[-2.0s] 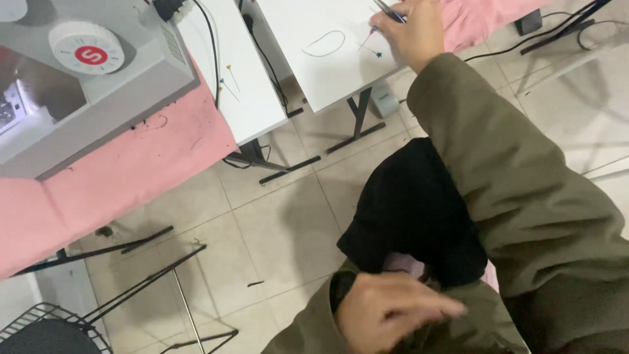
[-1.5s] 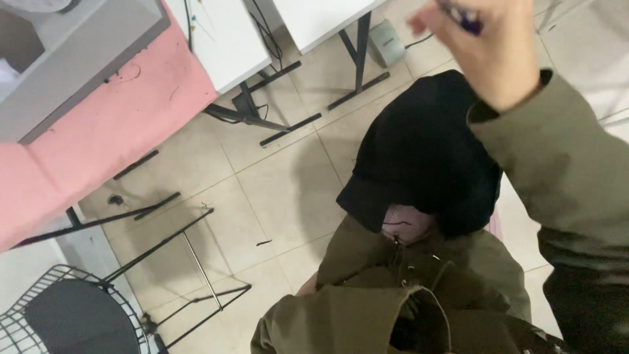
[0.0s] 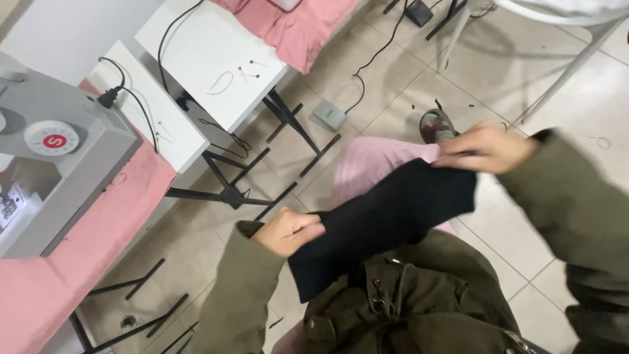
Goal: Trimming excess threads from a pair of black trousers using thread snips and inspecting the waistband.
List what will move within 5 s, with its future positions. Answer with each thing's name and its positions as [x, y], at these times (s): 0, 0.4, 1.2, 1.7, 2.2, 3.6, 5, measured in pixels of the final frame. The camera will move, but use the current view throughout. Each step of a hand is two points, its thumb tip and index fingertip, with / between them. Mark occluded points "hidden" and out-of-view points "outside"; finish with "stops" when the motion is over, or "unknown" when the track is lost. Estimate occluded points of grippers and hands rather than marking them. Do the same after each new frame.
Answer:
black trousers: [381, 221] [383, 220] [384, 218] [392, 207] [398, 197] [415, 203] [410, 205]
purple thread snips: hidden hidden hidden [420, 172] hidden [479, 171] [462, 176]
left hand: [322, 231]/[313, 236] [344, 231]/[346, 209] [349, 226]/[342, 200] [373, 205]/[374, 202] [375, 203]/[372, 205] [375, 200]/[367, 210] [384, 199]/[370, 212]
right hand: [446, 172]/[437, 169] [405, 183]/[400, 178] [400, 187]/[396, 188] [400, 177]/[394, 178] [419, 222]/[418, 195] [469, 183]/[471, 160] [449, 176]/[446, 159]

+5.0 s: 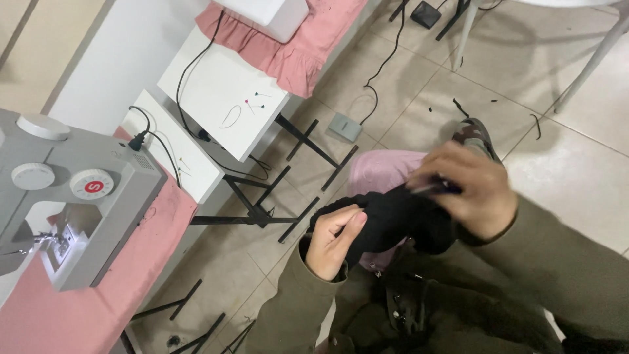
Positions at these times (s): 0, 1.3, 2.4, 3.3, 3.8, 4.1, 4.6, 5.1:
black trousers: [393, 218] [388, 215] [384, 209] [401, 220] [397, 227] [398, 225] [408, 200] [396, 226]
purple thread snips: [437, 187] [419, 168] [420, 255] [481, 268] [481, 262] [482, 253] [451, 218] [599, 103]
left hand: [364, 216]/[354, 229] [336, 214]/[336, 213] [373, 231]/[373, 214] [423, 262]/[425, 256] [312, 224]/[313, 222] [344, 254]/[356, 242] [393, 223]/[389, 207] [296, 217]/[288, 220]
right hand: [426, 187]/[418, 171] [403, 193]/[400, 186] [414, 229]/[412, 217] [477, 282]/[481, 255] [457, 265]/[454, 257] [450, 255]/[462, 263] [420, 226]/[413, 190] [502, 128]/[505, 137]

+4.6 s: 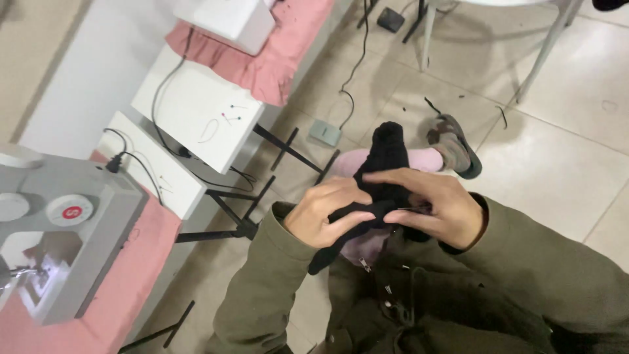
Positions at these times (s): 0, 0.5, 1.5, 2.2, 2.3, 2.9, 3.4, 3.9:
black trousers: [378, 192] [367, 215] [370, 243] [364, 253] [361, 245] [368, 204] stops
purple thread snips: [421, 205] [528, 81] [430, 132] [400, 137] [432, 143] [329, 251] stops
left hand: [366, 215]/[361, 200] [266, 211]/[259, 217] [331, 236]/[321, 218] [323, 208]/[315, 200] [322, 199]/[315, 193] [304, 239]/[300, 236] [308, 245]/[306, 242] [309, 243]/[308, 241]
right hand: [392, 216]/[383, 182] [451, 113]/[455, 121] [389, 151]/[409, 169] [381, 156]/[369, 166] [414, 147]/[377, 169] [332, 240]/[329, 265] [339, 242]/[340, 262] [341, 244]/[343, 264]

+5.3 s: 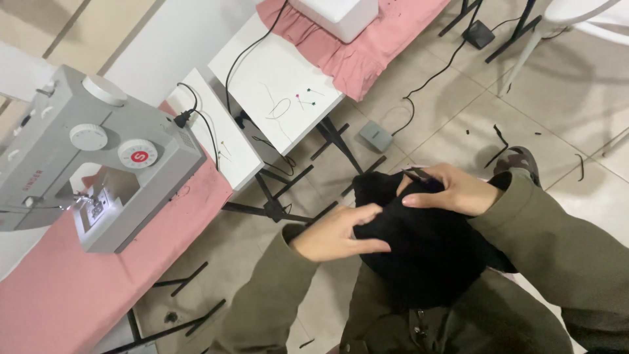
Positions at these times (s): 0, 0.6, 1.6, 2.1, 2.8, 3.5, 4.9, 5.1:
black trousers: [428, 246] [422, 261] [421, 293] [423, 280] [440, 289] [440, 290] [482, 265] [481, 264]
purple thread snips: [419, 177] [468, 176] [473, 249] [442, 306] [519, 254] hidden [454, 300] [458, 291]
left hand: [383, 240]/[385, 222] [331, 255]/[326, 252] [388, 246]/[375, 265] [393, 244]/[380, 265] [410, 260]/[395, 273] [417, 272]/[400, 278] [421, 280]/[411, 288] [421, 277]/[406, 287]
right hand: [407, 206]/[400, 201] [443, 197]/[437, 195] [425, 250]/[413, 237] [426, 283]/[422, 268] [475, 245]/[477, 239] [444, 246]/[445, 232] [455, 303]/[438, 316] [461, 294]/[439, 309]

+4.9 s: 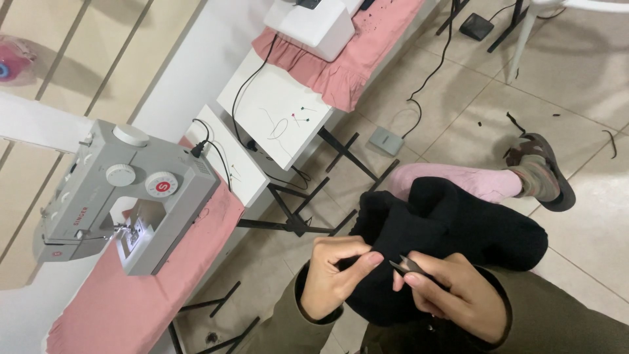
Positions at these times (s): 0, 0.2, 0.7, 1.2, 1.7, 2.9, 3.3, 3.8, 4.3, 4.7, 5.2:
black trousers: [432, 236] [432, 235] [432, 236] [434, 234] [434, 234] [432, 241] [429, 256] [422, 256] [430, 238] [423, 256] [422, 265]
purple thread snips: [413, 270] [418, 264] [412, 268] [412, 270] [411, 270] hidden [445, 265] [432, 276] [419, 287] [429, 257] [442, 221]
left hand: [379, 254]/[373, 263] [379, 252]/[368, 263] [380, 253]/[369, 265] [383, 255]/[374, 263] [383, 255]/[370, 267] [384, 257]/[369, 270] [392, 267]/[376, 271] [390, 258]/[387, 266] [397, 263]/[383, 271] [384, 255]/[364, 276] [391, 271]/[380, 282]
right hand: [410, 272]/[402, 287] [418, 264]/[406, 282] [411, 276]/[411, 282] [411, 271]/[405, 286] [411, 273]/[411, 287] [425, 278]/[440, 270] [413, 263]/[416, 243] [421, 252]/[420, 239] [422, 279]/[399, 259] [460, 195]/[450, 170] [415, 236]/[418, 224]

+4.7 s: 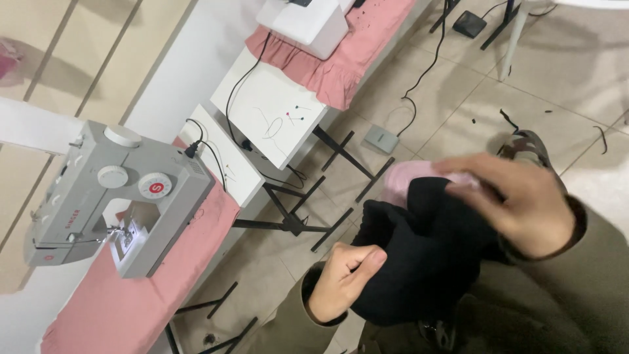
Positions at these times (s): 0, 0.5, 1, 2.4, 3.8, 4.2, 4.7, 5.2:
black trousers: [421, 251] [420, 259] [420, 262] [433, 237] stops
purple thread snips: [427, 251] [439, 215] [433, 223] [414, 281] [415, 279] [414, 279] [419, 304] [425, 334]
left hand: [382, 250]/[363, 271] [389, 265]/[379, 277] [386, 267]/[371, 282] [390, 268]/[379, 282] [392, 269]/[378, 284] [393, 269]/[377, 285] [393, 264]/[377, 280] [392, 263]/[380, 281]
right hand: [457, 189]/[447, 164] [412, 231]/[416, 219] [408, 238]/[413, 226] [412, 278]/[417, 314] [414, 278]/[422, 315] [414, 278]/[425, 313] [438, 264]/[433, 267] [413, 315]/[404, 295]

